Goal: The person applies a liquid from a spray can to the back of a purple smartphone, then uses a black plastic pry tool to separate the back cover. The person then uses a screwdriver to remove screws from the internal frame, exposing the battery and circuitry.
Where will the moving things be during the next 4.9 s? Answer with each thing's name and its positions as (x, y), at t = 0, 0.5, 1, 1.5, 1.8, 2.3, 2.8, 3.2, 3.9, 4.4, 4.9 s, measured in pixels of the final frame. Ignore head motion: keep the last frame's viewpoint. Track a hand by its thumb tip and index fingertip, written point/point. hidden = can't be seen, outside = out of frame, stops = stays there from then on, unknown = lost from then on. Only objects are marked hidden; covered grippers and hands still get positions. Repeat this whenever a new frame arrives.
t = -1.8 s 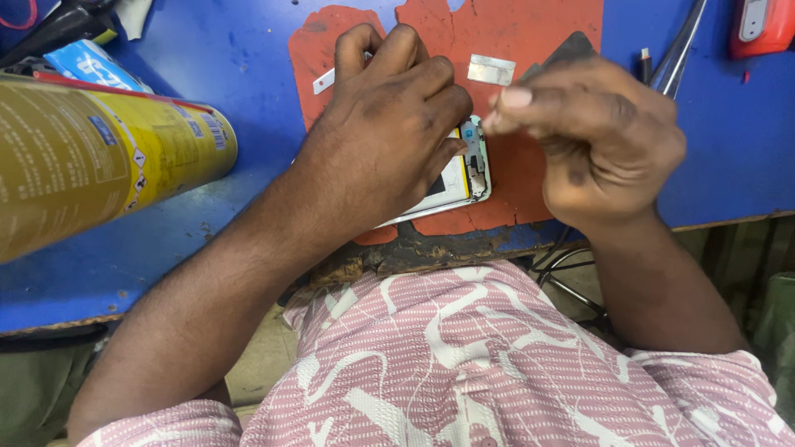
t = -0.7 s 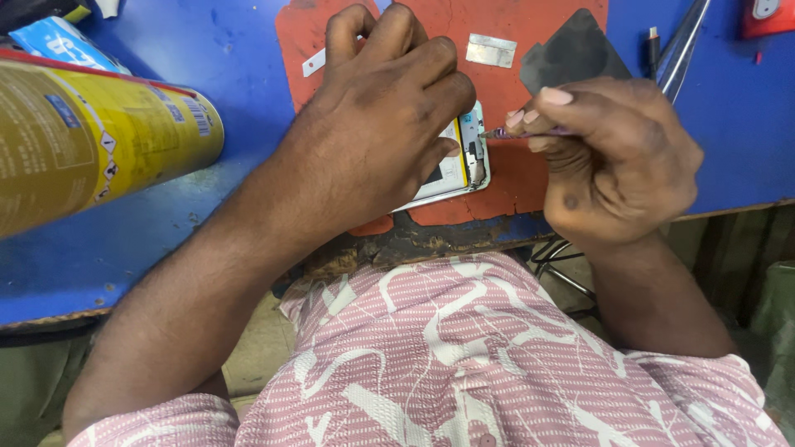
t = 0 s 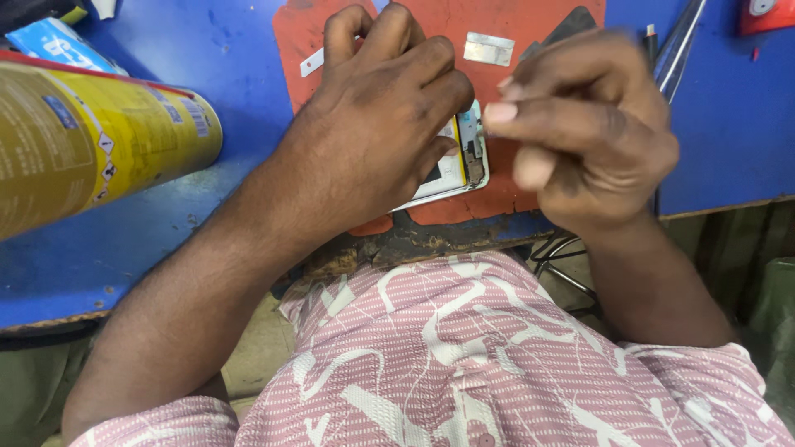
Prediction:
purple screwdriver: hidden hidden hidden (502, 132) (488, 129) (470, 126) (475, 123) (505, 136) (507, 186) (555, 159) (541, 170)
left hand: (445, 143)/(452, 107) (442, 145)/(457, 109) (439, 146)/(453, 107) (463, 203)/(467, 180) (466, 219)/(467, 198) (469, 297)/(472, 279) (259, 289)/(236, 301) (281, 312)/(280, 297) (321, 213)/(324, 202) (415, 220)/(424, 194) (441, 204)/(441, 179)
right hand: (524, 122)/(511, 117) (516, 122)/(511, 109) (510, 120)/(512, 97) (491, 122)/(502, 100) (483, 137)/(496, 113) (495, 122)/(479, 118) (498, 122)/(470, 100) (500, 129)/(521, 85) (491, 168)/(505, 151) (551, 143)/(584, 109) (534, 170)/(586, 130)

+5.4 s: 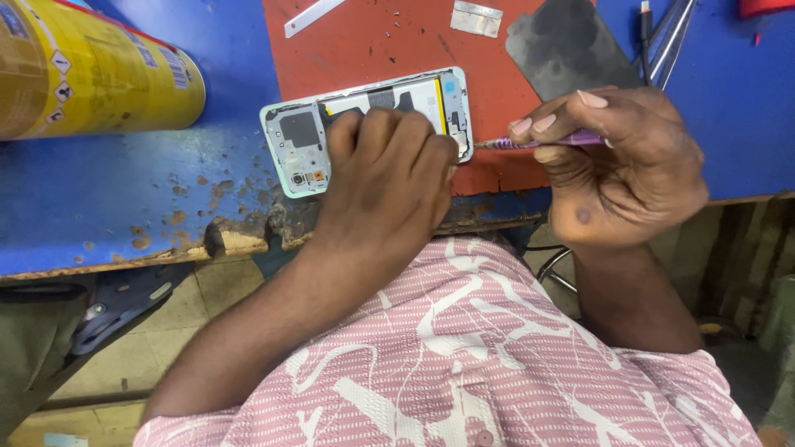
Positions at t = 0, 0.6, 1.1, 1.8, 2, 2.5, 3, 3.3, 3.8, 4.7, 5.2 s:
purple screwdriver: (547, 142) (537, 139) (520, 152) (486, 183) (462, 190) (467, 172) (479, 171) (492, 176) (506, 169) (577, 168) (538, 165)
left hand: (446, 174)/(444, 156) (443, 168)/(436, 146) (344, 232)/(337, 226) (181, 263)/(185, 264) (231, 235)/(201, 250) (316, 209)/(244, 108) (339, 202)/(265, 81) (326, 145)/(277, 116) (472, 35)/(491, 13) (471, 150)/(487, 130) (373, 39)/(406, 17)
right hand: (537, 140)/(582, 96) (529, 140)/(569, 98) (514, 151)/(539, 117) (460, 200)/(464, 190) (478, 196)/(469, 187) (506, 162)/(490, 167) (506, 168)/(508, 162) (509, 180)/(512, 175) (520, 171)/(531, 144) (572, 165)/(610, 132) (539, 161)/(562, 148)

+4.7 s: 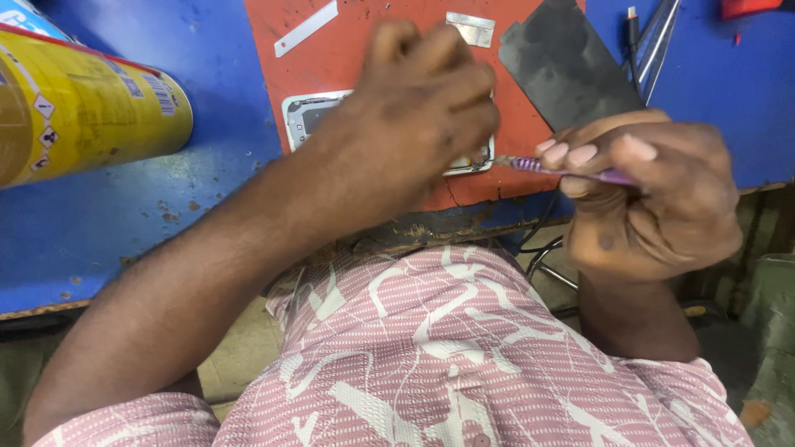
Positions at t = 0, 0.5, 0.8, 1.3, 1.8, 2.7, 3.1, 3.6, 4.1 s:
purple screwdriver: (571, 170) (531, 166) (557, 191) (517, 171) (512, 167) (513, 167) (534, 170) (633, 154) (639, 147)
left hand: (462, 152)/(477, 131) (357, 38)/(392, 15) (380, 16)/(388, 11) (423, 82)/(433, 46) (446, 161)/(481, 83) (448, 164)/(473, 93) (447, 160)/(469, 113) (493, 157)/(495, 142) (510, 165)/(487, 146)
right hand: (565, 165)/(605, 134) (531, 162)/(555, 149) (507, 190)/(519, 196) (548, 171)/(549, 179) (531, 166)/(540, 161) (530, 162)/(537, 161) (553, 164)/(580, 150) (631, 153)/(711, 125) (632, 147)/(719, 117)

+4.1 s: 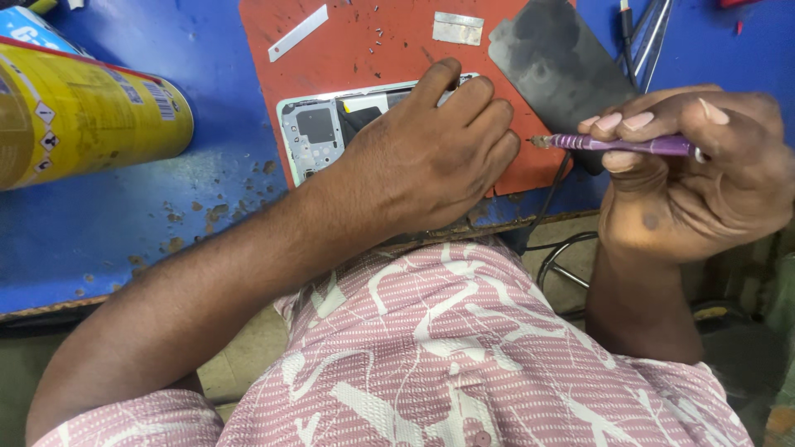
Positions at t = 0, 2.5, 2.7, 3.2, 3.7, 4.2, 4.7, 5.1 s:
purple screwdriver: (617, 144) (570, 125) (564, 123) (678, 84) (646, 48) (539, 167) (412, 187) (389, 194)
opened smartphone: (380, 133) (380, 133) (380, 133) (380, 133) (390, 142) (402, 143) stops
thin black sheet: (563, 67) (563, 67) (563, 67) (563, 67) (584, 22) (511, 75) stops
left hand: (498, 164)/(475, 145) outside (352, 27)/(358, 25) (322, 195)/(279, 86) (355, 207)/(306, 99) (368, 208)/(315, 100) stops
right hand: (613, 144)/(694, 112) (555, 127)/(611, 85) (551, 125)/(608, 84) (630, 90)/(688, 24) (604, 80)/outside (543, 180)/(562, 134) (417, 203)/(449, 168) (405, 197)/(407, 186)

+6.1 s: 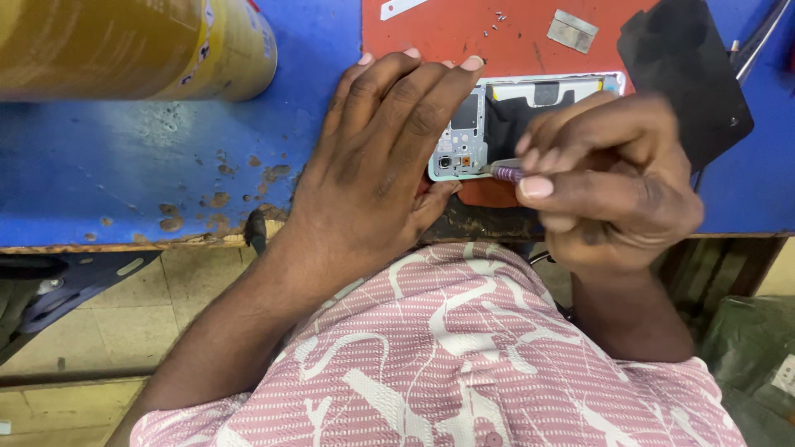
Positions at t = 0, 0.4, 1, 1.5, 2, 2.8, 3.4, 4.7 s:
purple screwdriver: (509, 175) (515, 171) (510, 172) (511, 179) (551, 182) (555, 145) (510, 131) (586, 73)
left hand: (448, 188)/(467, 68) (450, 189)/(469, 70) (451, 188)/(465, 72) (450, 192)/(473, 90) (459, 201)/(473, 137) (455, 187)/(465, 78) (461, 191)/(463, 69) (461, 200)/(464, 76)
right hand: (536, 185)/(538, 181) (552, 184)/(555, 183) (523, 182)/(542, 164) (523, 171)/(542, 171) (541, 169)/(585, 152) (521, 153)/(528, 145) (555, 117)/(543, 100) (563, 71)/(622, 16)

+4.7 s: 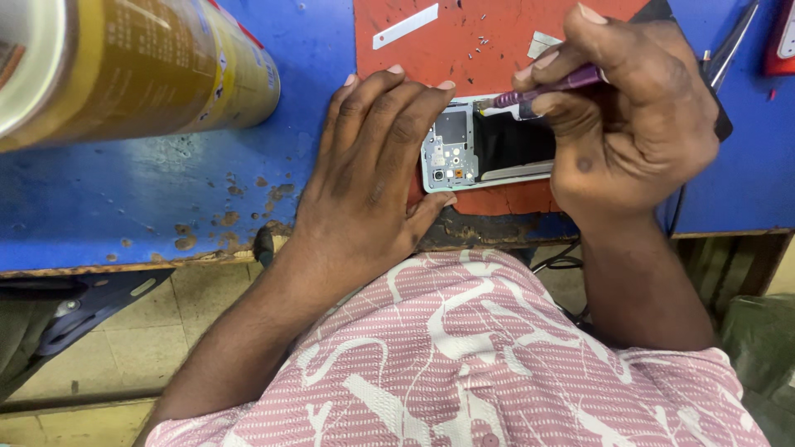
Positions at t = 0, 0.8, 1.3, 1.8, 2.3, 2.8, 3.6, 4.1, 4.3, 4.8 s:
purple screwdriver: (553, 86) (490, 104) (529, 96) (496, 98) (493, 98) (522, 88) (555, 83) (511, 84) (506, 83) (450, 98)
left hand: (450, 208)/(443, 93) (452, 204)/(443, 91) (453, 204)/(445, 93) (453, 203)/(445, 91) (454, 203)/(443, 91) (454, 205)/(445, 91) (453, 208)/(446, 93) (452, 210)/(438, 86) (449, 210)/(438, 83) (452, 205)/(431, 71)
right hand: (533, 85)/(578, 35) (541, 78)/(514, 72) (516, 87)/(535, 63) (539, 68)/(526, 64) (529, 78)/(520, 64) (535, 70)/(529, 57) (551, 70)/(587, 30) (502, 76)/(535, 46) (487, 77)/(513, 37) (500, 69)/(461, 75)

